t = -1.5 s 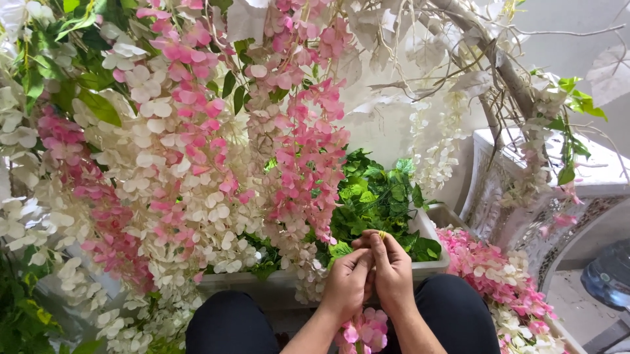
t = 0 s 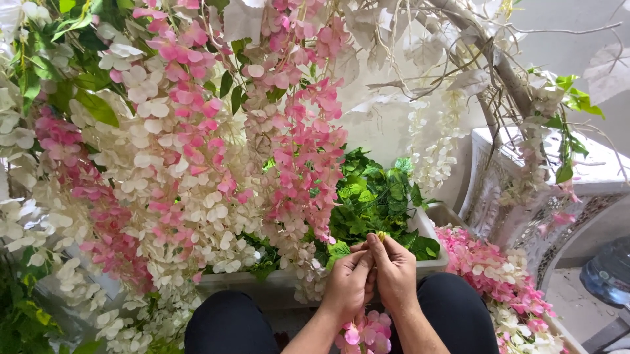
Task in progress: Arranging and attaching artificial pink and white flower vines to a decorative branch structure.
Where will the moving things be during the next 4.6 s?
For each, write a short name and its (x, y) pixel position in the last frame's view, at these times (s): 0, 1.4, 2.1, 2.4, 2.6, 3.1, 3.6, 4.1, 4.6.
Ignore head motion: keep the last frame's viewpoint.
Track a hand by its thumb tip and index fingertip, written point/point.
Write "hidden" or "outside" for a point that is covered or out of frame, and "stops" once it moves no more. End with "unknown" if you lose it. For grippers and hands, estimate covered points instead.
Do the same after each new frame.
pink artificial wisteria vine: (365, 332) (368, 287) (361, 279) (362, 281) (365, 282) (367, 264) (367, 213) (360, 111) (358, 82)
left hand: (372, 251)/(373, 269) (358, 183)/(379, 177) (365, 160)/(384, 159) (363, 133)/(386, 131) (359, 114)/(385, 111) (361, 68)/(382, 56) outside outside outside
right hand: (370, 237)/(358, 248) (368, 233)/(358, 237) (377, 242)/(349, 247) (348, 244)/(337, 237) (347, 234)/(336, 228) (345, 182)/(336, 179) (319, 103)/(320, 100) outside outside

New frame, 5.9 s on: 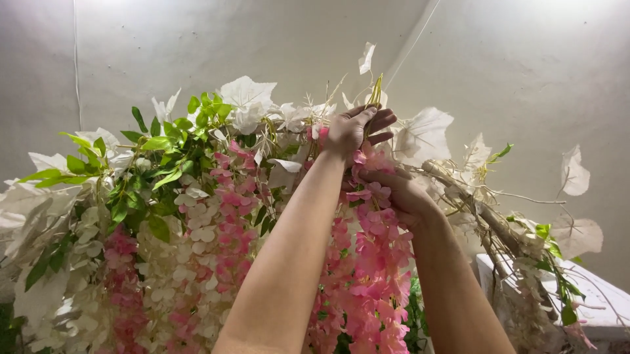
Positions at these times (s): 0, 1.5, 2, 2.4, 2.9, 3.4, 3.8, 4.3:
pink artificial wisteria vine: (378, 256) (380, 276) (374, 291) (365, 290) (359, 300) stops
left hand: (374, 107)/(379, 104) (368, 160)/(374, 171) (366, 175)/(370, 185) (367, 212)/(365, 227) (370, 229)/(364, 229) (351, 242)/(351, 253) (360, 258)/(361, 261) (348, 251)/(354, 252)
right hand: (361, 178)/(369, 182) (352, 201)/(364, 208) (357, 211)/(364, 222) (376, 236)/(368, 236) (373, 254)/(364, 250) (386, 258)/(385, 253) (379, 266)/(376, 265) (362, 259)/(363, 263)

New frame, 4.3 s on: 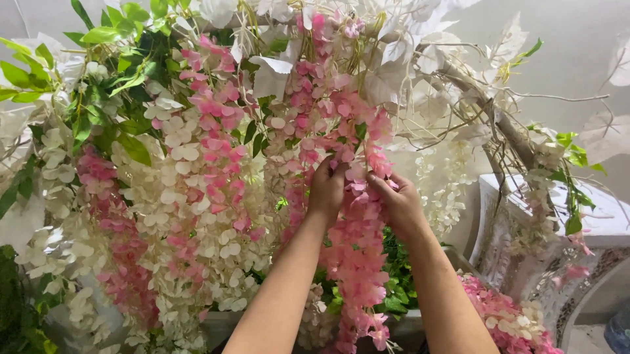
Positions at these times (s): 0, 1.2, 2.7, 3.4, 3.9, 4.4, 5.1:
pink artificial wisteria vine: (358, 208) (368, 210) (352, 191) (355, 196) (357, 200) stops
left hand: (347, 164)/(354, 165) (365, 185)/(352, 185) (360, 244)/(344, 211) (365, 247)/(349, 213) (369, 234)/(366, 232) (353, 241)/(351, 239) (361, 271)/(354, 272)
right hand: (362, 171)/(364, 175) (410, 184)/(409, 185) (393, 209)/(390, 204) (369, 257)/(371, 261) (374, 259)/(379, 255) (383, 249)/(382, 254) (368, 269)/(367, 262)

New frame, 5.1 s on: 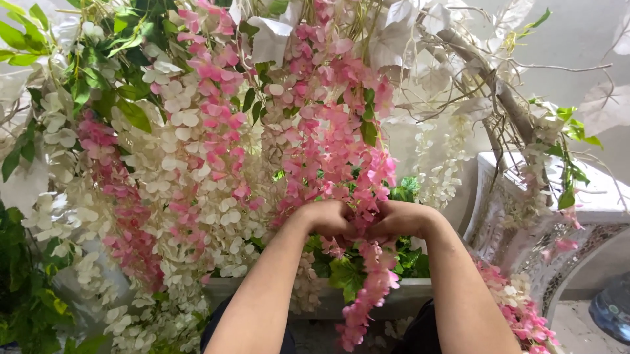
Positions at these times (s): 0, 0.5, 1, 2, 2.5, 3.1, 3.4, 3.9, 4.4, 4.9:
left hand: (357, 239)/(351, 240) (354, 249)/(344, 249) (361, 247)/(352, 248) (328, 218)/(325, 218) (353, 174)/(351, 168) (347, 189)/(341, 189) (359, 197)/(352, 184) (366, 199)/(356, 197) (359, 191)/(346, 194) (362, 209)/(349, 209)
right hand: (364, 237)/(364, 231) (363, 222)/(360, 217) (362, 242)/(370, 235) (379, 220)/(390, 196) (377, 175)/(375, 172) (380, 173)/(383, 174) (369, 188)/(370, 191) (372, 191)/(372, 188) (376, 187)/(370, 187) (366, 195)/(362, 191)

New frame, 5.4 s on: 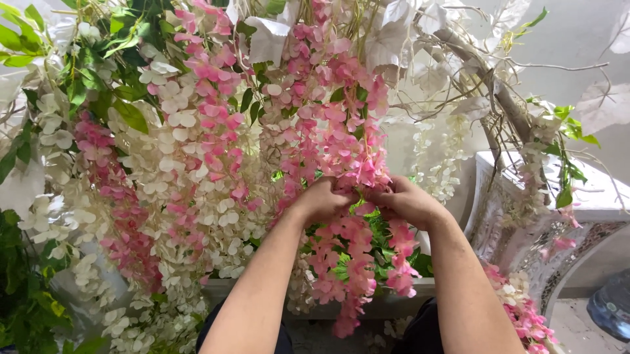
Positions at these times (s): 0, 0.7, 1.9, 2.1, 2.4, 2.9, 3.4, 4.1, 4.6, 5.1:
pink artificial wisteria vine: (356, 175) (357, 177) (358, 178) (355, 179) (354, 159) (360, 157) (362, 163) (356, 166) stops
left hand: (344, 197)/(347, 202) (353, 200)/(354, 198) (331, 172)/(331, 167) (338, 179)/(343, 180) (326, 160)/(328, 158) (333, 172)/(333, 176) (343, 166)/(341, 156) (338, 155)/(337, 157) (336, 155)/(325, 157) (345, 164)/(325, 166)
right hand: (368, 197)/(373, 198) (371, 214)/(366, 208) (386, 168)/(390, 160) (383, 168)/(383, 150) (339, 187)/(327, 170) (343, 184)/(336, 180) (346, 187)/(337, 186) (328, 199)/(330, 165) (315, 193)/(308, 165) (311, 201)/(317, 197)

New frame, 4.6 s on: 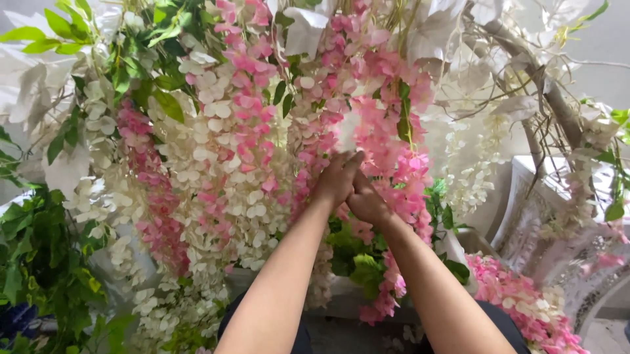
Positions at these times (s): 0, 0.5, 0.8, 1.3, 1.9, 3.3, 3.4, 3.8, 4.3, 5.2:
pink artificial wisteria vine: (390, 169) (390, 167) (384, 167) (409, 174) (381, 166) (376, 159) (378, 159) (382, 170) stops
left hand: (367, 152)/(354, 154) (376, 162)/(353, 163) (363, 151)/(341, 151) (365, 175)/(336, 161) (322, 137)/(318, 174) (354, 162)/(339, 149) (356, 164)/(347, 154) (369, 181)/(369, 170) (356, 193)/(353, 179) (322, 164)/(310, 185)
right hand: (342, 190)/(336, 162) (337, 197)/(342, 194) (336, 205)/(327, 183) (356, 187)/(386, 163) (388, 175)/(380, 179) (359, 174)/(381, 162) (357, 172)/(373, 165) (371, 179)/(371, 185) (372, 194)/(375, 193) (427, 151)/(425, 173)

